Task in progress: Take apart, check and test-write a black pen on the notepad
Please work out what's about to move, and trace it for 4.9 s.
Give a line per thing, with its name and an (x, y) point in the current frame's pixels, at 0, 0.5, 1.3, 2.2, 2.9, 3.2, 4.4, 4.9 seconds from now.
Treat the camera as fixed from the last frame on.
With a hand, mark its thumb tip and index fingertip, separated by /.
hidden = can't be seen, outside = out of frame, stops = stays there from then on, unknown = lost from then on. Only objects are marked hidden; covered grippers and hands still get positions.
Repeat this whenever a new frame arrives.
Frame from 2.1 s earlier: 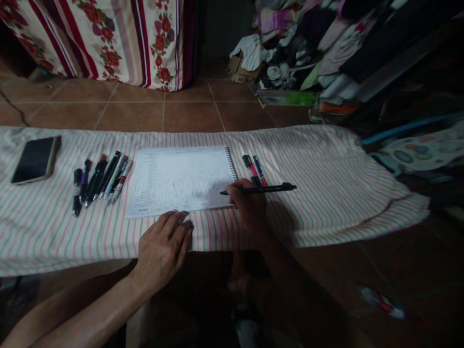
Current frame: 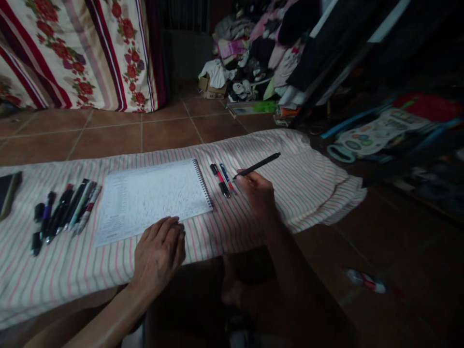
black click pen: (257, 165) (237, 171) (229, 175) (229, 178) stops
left hand: (180, 237)/(183, 229) (187, 241)/(193, 232) (188, 241)/(194, 233) (189, 243)/(195, 235) (187, 245)/(194, 238) (185, 247)/(193, 240) (62, 254)/(76, 240) (12, 242)/(30, 232)
right hand: (239, 178)/(238, 174) (240, 185)/(242, 178) (234, 185)/(236, 184) (233, 186)/(232, 185) (233, 186)/(231, 184) (238, 180)/(236, 176) unknown

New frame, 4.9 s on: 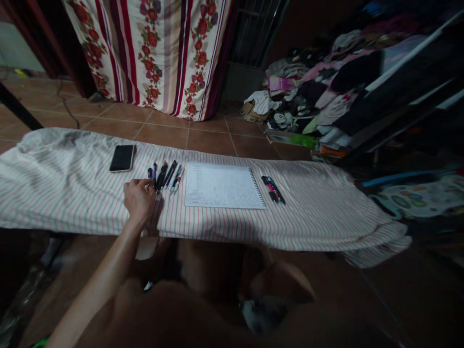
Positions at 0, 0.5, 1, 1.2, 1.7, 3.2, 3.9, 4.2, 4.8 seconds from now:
black ballpoint pen with silver trim: (160, 178) (160, 178) (160, 178) (159, 177) (209, 182) (211, 182) (223, 189) stops
left hand: (149, 186)/(153, 184) (156, 186)/(155, 187) (159, 188)/(155, 188) (157, 183)/(155, 184) (203, 188)/(199, 189) (216, 183)/(214, 181) (229, 189)/(227, 187) (227, 194)/(225, 189) (225, 193)/(222, 189)

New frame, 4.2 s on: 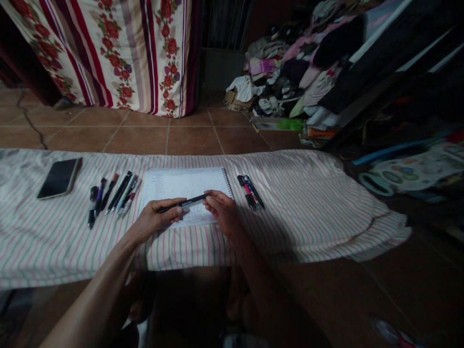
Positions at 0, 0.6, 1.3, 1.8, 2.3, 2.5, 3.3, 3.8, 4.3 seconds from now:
right hand: (206, 197)/(205, 193) (206, 191)/(203, 195) (205, 193)/(201, 194) (205, 193)/(205, 196) (203, 195)/(203, 200) (202, 197)/(202, 198) (202, 196)/(200, 193) (201, 197)/(201, 201) (202, 196)/(203, 203)

